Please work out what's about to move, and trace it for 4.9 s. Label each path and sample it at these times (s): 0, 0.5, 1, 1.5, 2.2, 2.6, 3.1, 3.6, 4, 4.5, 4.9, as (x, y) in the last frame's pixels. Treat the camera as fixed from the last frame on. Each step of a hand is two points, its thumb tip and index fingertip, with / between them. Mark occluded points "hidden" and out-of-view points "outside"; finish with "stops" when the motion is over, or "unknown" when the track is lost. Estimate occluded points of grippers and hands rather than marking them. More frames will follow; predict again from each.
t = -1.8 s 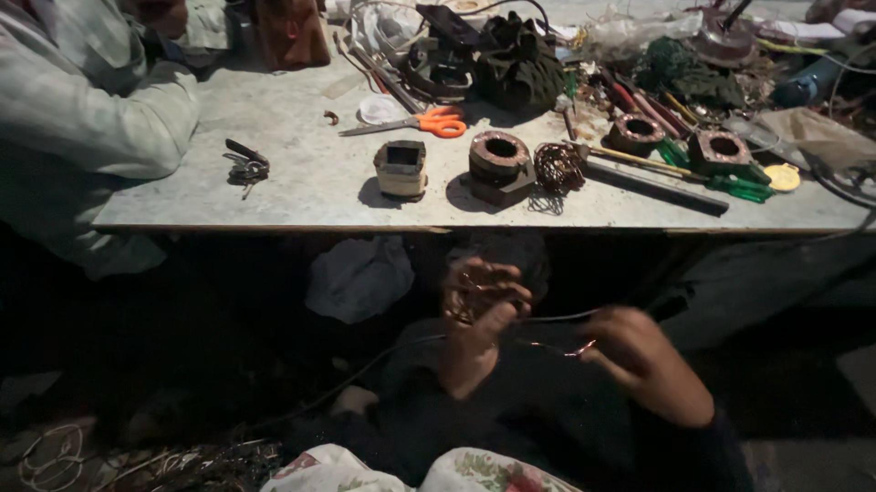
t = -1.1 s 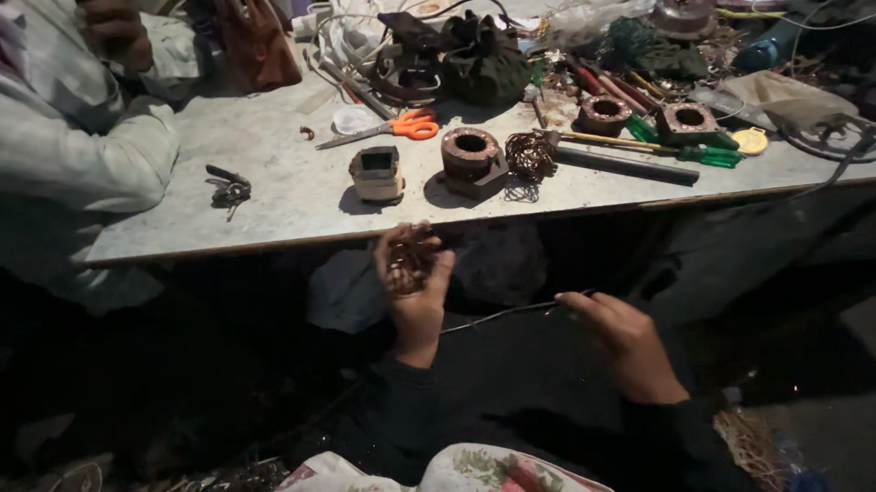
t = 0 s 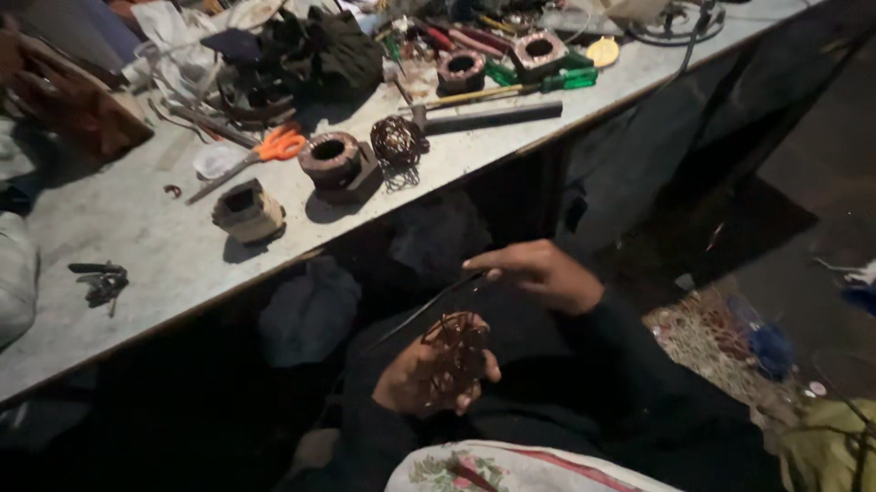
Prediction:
tangled copper wire bundle: (453, 355) (386, 303) (375, 295) (413, 280) (371, 285) (384, 270) (468, 319) (459, 343) (412, 330) (402, 314) (396, 307)
left hand: (428, 344)/(481, 326) (351, 297)/(407, 275) (377, 299)/(362, 282) (431, 285)/(400, 260) (388, 284)/(354, 261) (394, 272)/(366, 251) (463, 371)/(475, 331) (449, 320)/(485, 325) (377, 314)/(427, 299) (355, 314)/(428, 281) (357, 294)/(408, 272)
right hand: (518, 289)/(474, 265) (460, 299)/(437, 260) (453, 330)/(427, 308) (458, 345)/(448, 339) (457, 298)/(453, 268) (447, 319)/(449, 295) (480, 350)/(446, 294) (469, 279)/(466, 266) (482, 262)/(489, 251) (484, 281)/(524, 272) (479, 275)/(511, 276)

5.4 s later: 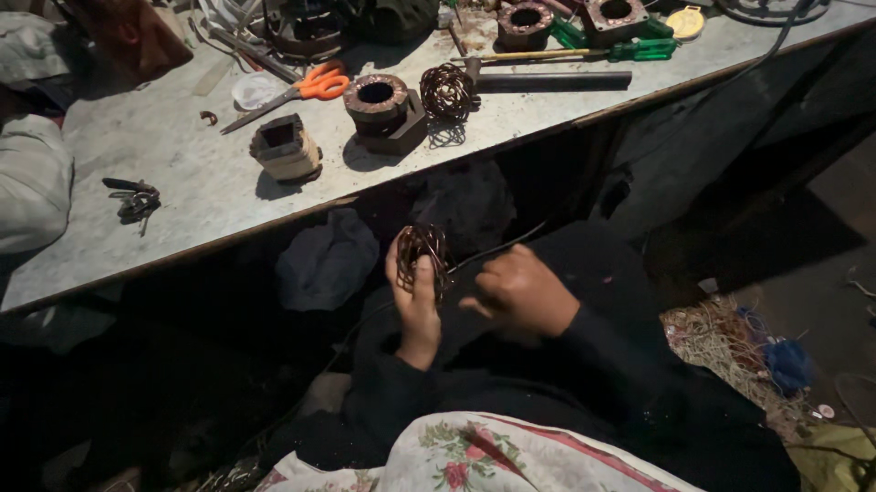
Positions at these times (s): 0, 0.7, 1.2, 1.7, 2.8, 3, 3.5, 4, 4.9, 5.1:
tangled copper wire bundle: (423, 257) (461, 276) (471, 294) (490, 292) (411, 254) (412, 251) (453, 260) (476, 295) (531, 312) (509, 279)
left hand: (423, 260)/(407, 232) (469, 286)/(465, 252) (497, 322)/(450, 240) (510, 329)/(489, 295) (374, 244)/(403, 231) (396, 250)/(389, 229) (473, 273)/(440, 228) (488, 301)/(490, 272) (535, 340)/(528, 275) (504, 302)/(489, 238)
right hand: (469, 307)/(492, 294) (489, 314)/(473, 300) (485, 323)/(463, 289) (496, 304)/(489, 284) (473, 300)/(501, 292) (485, 318)/(486, 300) (484, 317)/(481, 302) (470, 314)/(477, 297) (529, 213)/(498, 228) (533, 207)/(513, 216)

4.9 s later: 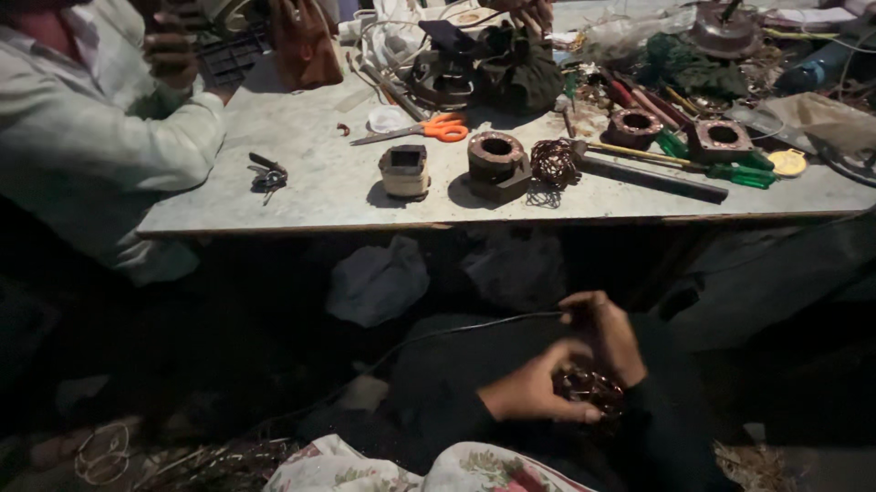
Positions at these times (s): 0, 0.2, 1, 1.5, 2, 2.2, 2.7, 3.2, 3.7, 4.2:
tangled copper wire bundle: (589, 390) (575, 350) (496, 307) (507, 313) (521, 311) (540, 315) (552, 355) (566, 364) (580, 374) (577, 381)
left hand: (590, 416)/(590, 353) (569, 370)/(562, 308) (476, 281)/(500, 281) (519, 333)/(501, 291) (539, 332)/(513, 284) (557, 340)/(536, 289) (568, 384)/(565, 332) (583, 408)/(586, 375) (586, 405)/(599, 369) (576, 426)/(600, 369)
right hand: (603, 296)/(567, 303) (609, 291)/(585, 295) (544, 345)/(557, 348) (546, 352)/(560, 356) (539, 361)/(550, 359) (552, 364)/(559, 357) (552, 349)/(554, 338) (544, 339)/(553, 329) (655, 319)/(661, 305) (766, 332)/(735, 288)

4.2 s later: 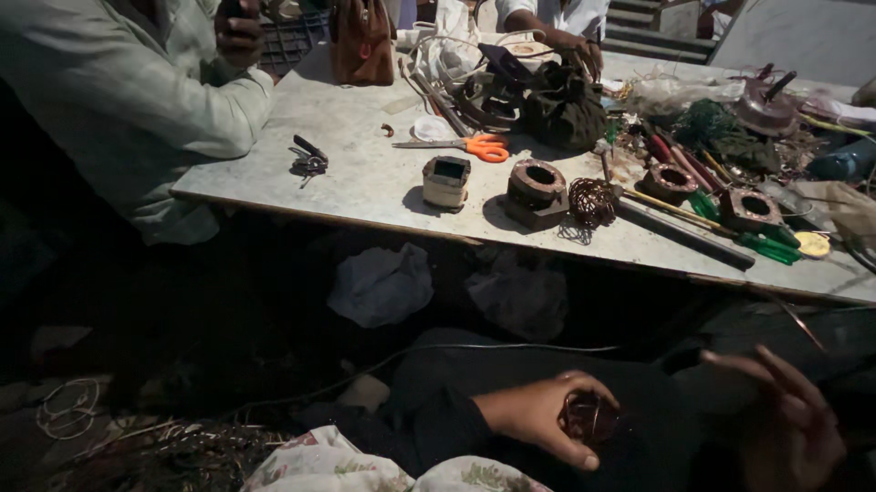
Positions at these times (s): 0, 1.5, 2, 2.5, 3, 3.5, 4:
tangled copper wire bundle: (589, 415) (585, 390) (574, 362) (575, 367) (558, 366) (534, 333) (559, 360)
left hand: (586, 460)/(611, 407) (545, 346)/(592, 367) (565, 367)/(580, 336) (574, 376)/(588, 349) (579, 387)/(578, 339) (542, 358)/(543, 305) (547, 372)/(558, 325)
right hand: (795, 397)/(765, 348) (667, 406)/(678, 401) (652, 386)/(642, 373) (604, 443)/(570, 387) (571, 396)/(565, 353) (658, 434)/(712, 347) (685, 447)/(711, 345)

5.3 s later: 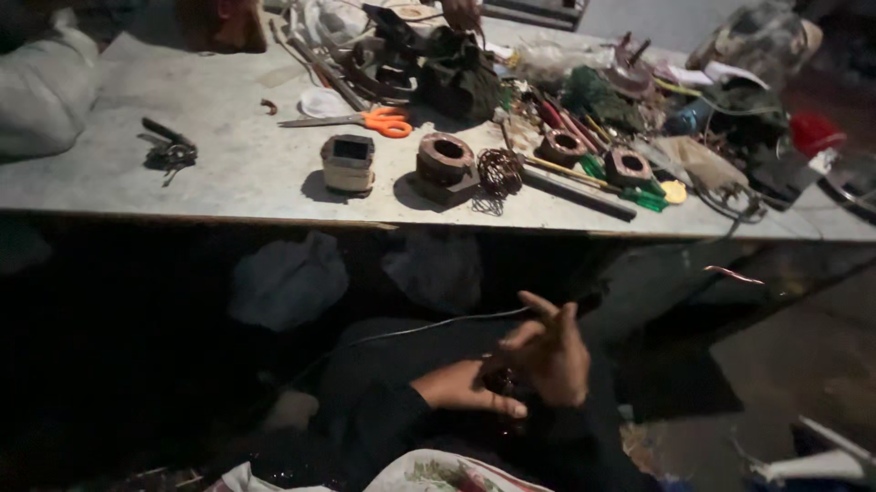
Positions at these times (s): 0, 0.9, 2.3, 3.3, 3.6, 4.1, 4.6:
tangled copper wire bundle: (504, 387) (495, 334) (470, 341) (493, 358) (481, 339) (505, 377) (492, 348)
left hand: (517, 411)/(518, 382) (469, 310)/(498, 313) (445, 312)/(476, 314) (496, 380)/(497, 337) (456, 338)/(483, 331) (510, 398)/(515, 353) (500, 355)/(497, 321)
right hand: (575, 304)/(525, 293) (580, 306)/(536, 299) (578, 317)/(560, 315) (606, 327)/(562, 314) (609, 329)/(557, 318) (633, 332)/(582, 327) (596, 338)/(549, 336)

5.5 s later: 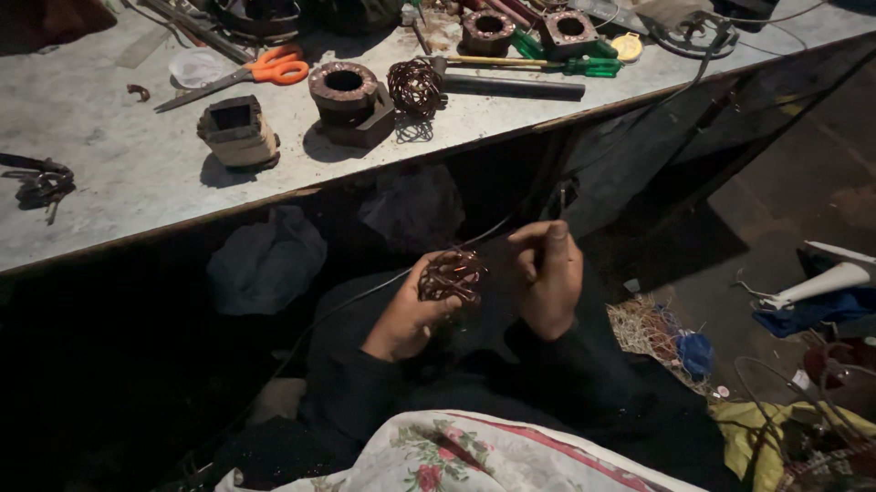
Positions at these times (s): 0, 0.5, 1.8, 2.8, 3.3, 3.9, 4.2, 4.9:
tangled copper wire bundle: (452, 279) (418, 273) (490, 293) (512, 318) (432, 241) (428, 222) (427, 219) (422, 223)
left hand: (456, 299)/(457, 255) (388, 258)/(409, 243) (484, 301)/(505, 274) (506, 321)/(532, 282) (409, 231)/(424, 211) (401, 213)/(416, 207) (400, 214)/(411, 202) (442, 254)/(401, 199)
right hand: (568, 228)/(520, 240) (536, 243)/(491, 256) (572, 220)/(522, 241) (591, 171)/(559, 178) (539, 207)/(512, 215) (441, 254)/(470, 207) (444, 235)/(466, 195) (470, 220)/(457, 184)

